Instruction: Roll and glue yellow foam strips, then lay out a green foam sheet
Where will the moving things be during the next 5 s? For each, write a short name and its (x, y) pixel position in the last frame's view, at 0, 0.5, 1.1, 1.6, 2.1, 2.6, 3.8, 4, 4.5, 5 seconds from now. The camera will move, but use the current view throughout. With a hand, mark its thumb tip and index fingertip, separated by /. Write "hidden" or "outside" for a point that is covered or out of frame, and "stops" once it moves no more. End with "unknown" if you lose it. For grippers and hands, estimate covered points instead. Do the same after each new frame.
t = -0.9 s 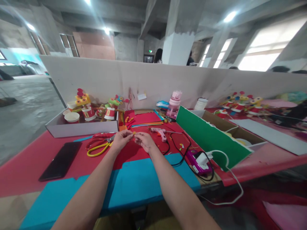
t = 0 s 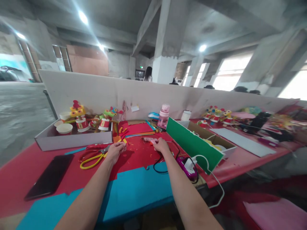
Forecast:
small yellow foam strip: (124, 141) (122, 140) (122, 140) (121, 141) (122, 140) (123, 140) (131, 143) (133, 145) (132, 145) (129, 144)
pink hot glue gun: (153, 141) (155, 128) (143, 134) (140, 138) (149, 139) (154, 144) stops
left hand: (127, 144)/(125, 144) (125, 143)/(124, 144) (125, 143)/(123, 143) (125, 144)/(124, 144) (125, 143)/(123, 143) (126, 143)/(124, 144) (130, 146)/(130, 145) (130, 147)/(131, 144) (128, 141)/(129, 140) (131, 145)/(129, 146)
right hand: (154, 144)/(156, 141) (156, 136)/(157, 133) (142, 137)/(141, 138) (139, 142)/(139, 144) (149, 140)/(150, 145) (135, 139)/(135, 142) (131, 143)/(132, 144) (133, 143)/(133, 144) (132, 142)/(134, 142) (130, 144)/(131, 143)

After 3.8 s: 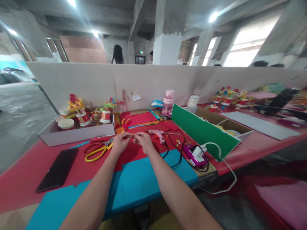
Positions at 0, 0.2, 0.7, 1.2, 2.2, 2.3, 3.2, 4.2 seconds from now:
small yellow foam strip: (133, 135) (135, 136) (135, 136) (131, 136) (131, 137) (130, 136) (126, 134) (125, 135)
pink hot glue gun: (158, 134) (158, 134) (158, 134) (158, 134) (158, 134) (158, 134) hidden (145, 130)
left hand: (132, 138)/(132, 136) (133, 139)/(134, 136) (130, 133)/(131, 132) (133, 137)/(132, 138) (131, 136)/(130, 137) (132, 136)/(130, 136) (129, 135)/(127, 136) (128, 135)/(126, 135)

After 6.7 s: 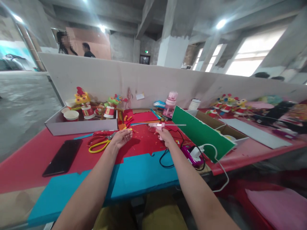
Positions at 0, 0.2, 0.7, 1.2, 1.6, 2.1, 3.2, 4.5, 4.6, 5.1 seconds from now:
small yellow foam strip: (130, 129) (130, 130) (130, 130) (129, 131) (130, 131) (131, 131) (134, 132) (135, 133) (135, 133) (135, 130)
left hand: (131, 131)/(130, 130) (131, 132)/(130, 131) (131, 132)/(130, 131) (130, 132)/(129, 131) (132, 132)/(130, 132) (133, 133)/(131, 132) (133, 133)/(133, 131) (133, 133)/(136, 133) (133, 133)/(136, 133) (134, 130)/(134, 129)
right hand: (156, 130)/(155, 132) (159, 130)/(159, 135) (137, 126)/(136, 130) (130, 132)/(131, 130) (132, 132)/(133, 131) (133, 131)/(133, 131) (135, 130)/(136, 132) (136, 131)/(136, 132) (136, 130)/(137, 132) (136, 129)/(136, 129)

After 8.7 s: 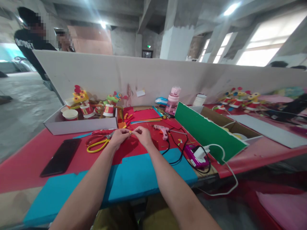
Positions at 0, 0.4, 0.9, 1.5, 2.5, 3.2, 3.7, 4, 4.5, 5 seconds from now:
pink hot glue gun: (163, 130) (163, 130) (163, 130) (163, 130) (163, 130) (163, 130) (163, 130) (161, 129) (154, 126) (144, 130)
left hand: (132, 133)/(132, 134) (133, 133)/(132, 134) (133, 132)/(132, 134) (132, 130)/(132, 128) (130, 129)/(130, 127) (132, 130)/(131, 131) (131, 130)/(130, 131) (130, 131)/(129, 132) stops
right hand: (132, 131)/(133, 133) (134, 128)/(133, 131) (135, 127)/(135, 131) (133, 130)/(133, 128) (134, 129)/(135, 129) (133, 129)/(134, 129) (159, 128)/(160, 129) (162, 134)/(165, 133) (159, 129)/(155, 131) (146, 137)/(147, 133)

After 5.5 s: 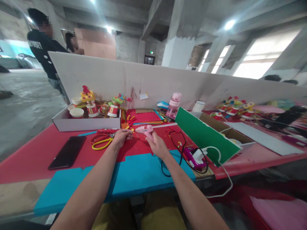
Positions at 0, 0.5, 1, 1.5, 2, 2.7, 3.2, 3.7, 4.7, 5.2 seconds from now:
pink hot glue gun: (146, 130) (145, 130) (148, 130) (147, 130) (146, 130) (154, 128) (159, 130) stops
right hand: (147, 138)/(148, 131) (146, 138)/(147, 130) (148, 136)/(149, 133) (147, 137)/(148, 134) (147, 137)/(148, 134) (153, 133)/(153, 133) (158, 133)/(160, 135) (139, 126)/(138, 128) (136, 129)/(136, 129) (137, 129)/(137, 129)

